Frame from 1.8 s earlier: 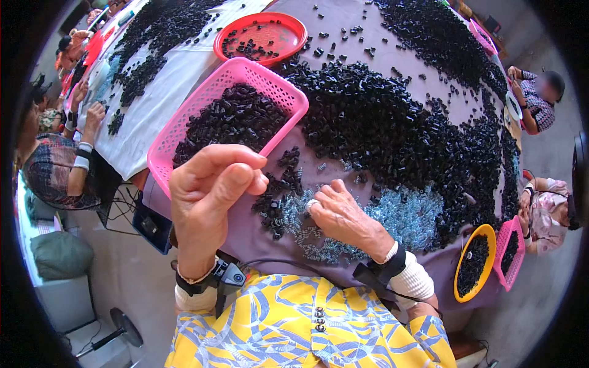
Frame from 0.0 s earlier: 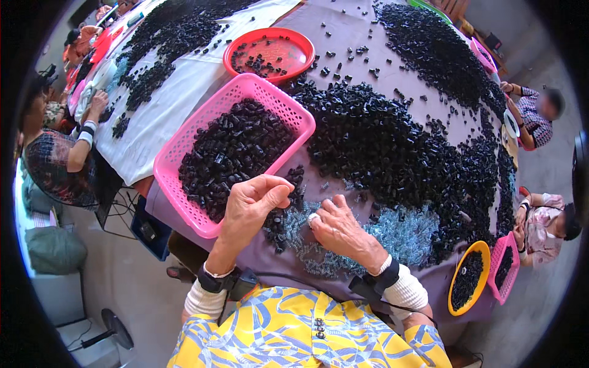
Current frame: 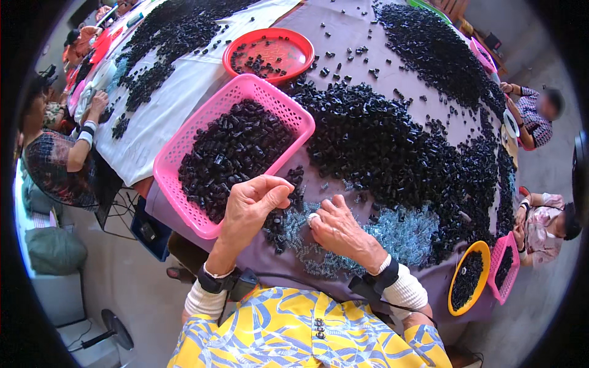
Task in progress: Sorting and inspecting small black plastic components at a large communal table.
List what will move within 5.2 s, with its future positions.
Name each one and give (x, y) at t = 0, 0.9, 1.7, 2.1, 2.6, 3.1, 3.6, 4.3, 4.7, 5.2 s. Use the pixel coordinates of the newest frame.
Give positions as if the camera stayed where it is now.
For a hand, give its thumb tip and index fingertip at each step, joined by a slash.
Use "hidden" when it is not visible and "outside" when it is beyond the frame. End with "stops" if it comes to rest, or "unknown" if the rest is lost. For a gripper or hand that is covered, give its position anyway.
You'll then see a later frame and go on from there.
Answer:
small black plastic cap: hidden hidden hidden hidden hidden hidden hidden (310, 193) (310, 194) (319, 203)
left hand: (286, 188)/(290, 187) (226, 144)/(208, 128) (282, 220)/(282, 197) (302, 205)/(305, 185) (320, 201)/(320, 185) (306, 196)/(306, 188) (311, 204)/(315, 194) (314, 198)/(313, 190) (312, 199)/(313, 189) (318, 208)/(323, 199)
right hand: (317, 227)/(319, 227) (293, 198)/(291, 183) (339, 233)/(339, 224) (354, 230)/(356, 220) (346, 204)/(347, 196) (335, 209)/(333, 206) (338, 208)/(334, 202) (336, 205)/(342, 205) (326, 210)/(328, 209) (325, 207)/(336, 206)

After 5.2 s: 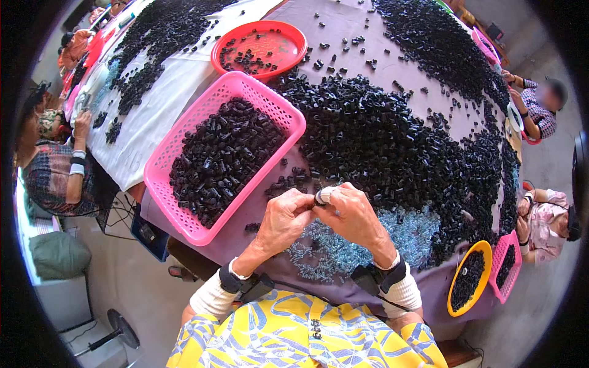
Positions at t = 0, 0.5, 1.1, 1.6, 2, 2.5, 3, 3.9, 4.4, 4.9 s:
small black plastic cap: (312, 206) (312, 200) (315, 184) (302, 178) (303, 174) (316, 171) (338, 175) (343, 172) (345, 175) (344, 178)
black plastic sleeve: hidden hidden hidden hidden hidden (336, 180) (351, 181) (358, 183) (355, 176) (353, 179)
left hand: (310, 211)/(315, 201) (310, 206)/(313, 195) (313, 191)/(318, 178) (304, 186)/(305, 170) (305, 183)/(308, 171) (319, 178)/(321, 169) (343, 183)/(345, 173) (346, 182)/(349, 167) (345, 184)/(348, 167) (340, 185)/(347, 169)
right hand: (317, 210)/(328, 209) (321, 206)/(325, 196) (319, 184)/(332, 173) (318, 203)/(317, 199) (312, 203)/(309, 198) (341, 187)/(340, 172) (352, 189)/(353, 164) (360, 191)/(365, 182) (356, 182)/(363, 173) (355, 185)/(360, 177)

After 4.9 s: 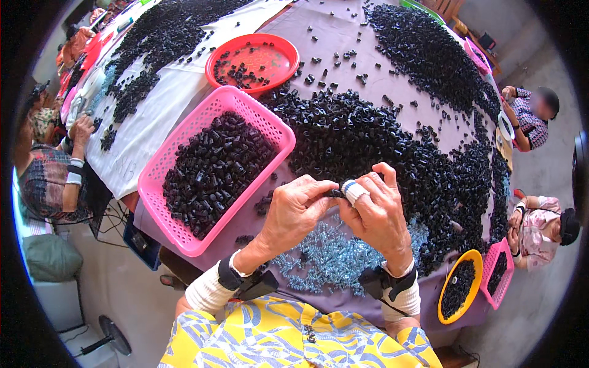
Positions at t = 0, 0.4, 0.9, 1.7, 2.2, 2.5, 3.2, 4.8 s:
left hand: (328, 200)/(335, 184) (323, 200)/(332, 183) (315, 201)/(325, 185) (316, 203)/(328, 187) (322, 199)/(329, 188) (323, 197)/(329, 186) (319, 186)/(328, 192) (268, 183)/(277, 186)
right hand: (343, 200)/(347, 192) (341, 200)/(344, 192) (337, 201)/(341, 193) (340, 205)/(342, 201) (341, 196)/(342, 192) (322, 200)/(338, 182) (320, 199)/(333, 186) (312, 202)/(313, 202)

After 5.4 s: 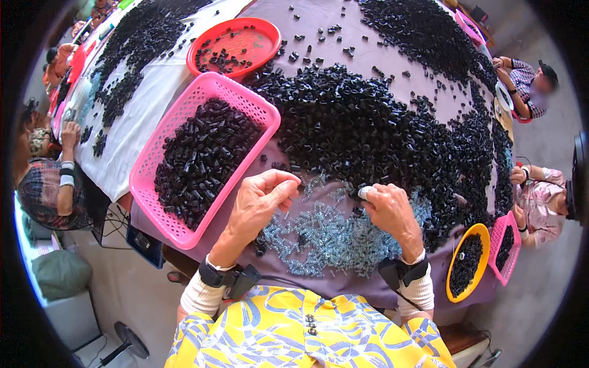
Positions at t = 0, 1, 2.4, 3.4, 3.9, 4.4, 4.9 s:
small black plastic cap: hidden (312, 182) (302, 186) (302, 186) (299, 187) (281, 164) (280, 168)
left hand: (294, 184)/(298, 185) (301, 177)/(309, 176) (306, 191)/(307, 182) (304, 194)/(305, 182) (299, 193)/(299, 181) (285, 173)/(282, 158) (283, 175)/(284, 164)
right hand: (365, 201)/(367, 198) (317, 192)/(322, 180) (308, 190)/(313, 179) (311, 190)/(312, 179) (307, 189)/(309, 180) (299, 183)/(298, 176) (290, 190)/(291, 182)

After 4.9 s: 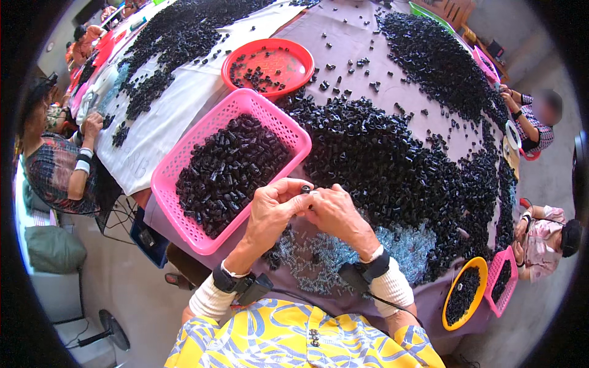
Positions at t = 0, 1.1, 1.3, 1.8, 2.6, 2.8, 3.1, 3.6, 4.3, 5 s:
small black plastic cap: (306, 190) (331, 193) (334, 194) (342, 194) (342, 198) (345, 196) (343, 196) (343, 198) (343, 205) hidden
left hand: (308, 196)/(310, 187) (335, 196)/(338, 188) (336, 197)/(339, 189) (341, 201)/(343, 187) (341, 205)/(344, 190) (341, 204)/(346, 188) (338, 204)/(344, 189) (338, 207)/(345, 191) (337, 210)/(347, 197) (340, 196)/(347, 206)
right hand: (308, 211)/(310, 204) (347, 205)/(348, 199) (349, 205)/(351, 200) (350, 202)/(360, 191) (352, 202)/(356, 193) (354, 202)/(358, 192) (353, 201)/(359, 192) (353, 205)/(358, 197) (355, 214)/(356, 207) (342, 209)/(355, 196)

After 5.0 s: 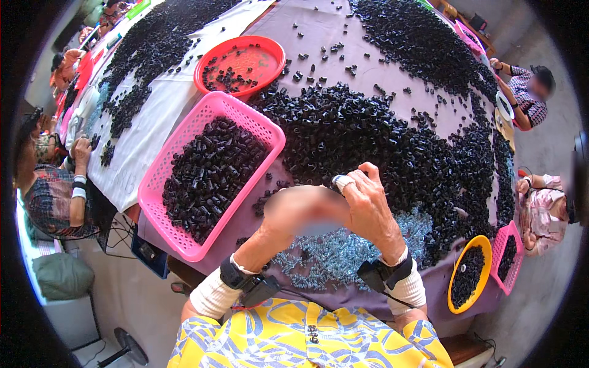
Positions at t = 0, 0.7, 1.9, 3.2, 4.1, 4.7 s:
small black plastic cap: hidden hidden hidden hidden (291, 188) (314, 198)
left hand: (321, 189)/(330, 198) (307, 180)/(325, 195) (240, 168)/(261, 172) (305, 202)/(311, 200) (294, 194)/(297, 185) (315, 205)/(316, 194)
right hand: (325, 202)/(337, 186) (325, 203)/(338, 194) (325, 202)/(328, 202) (351, 215)/(356, 208) (309, 217)/(306, 213) (321, 202)/(325, 189)

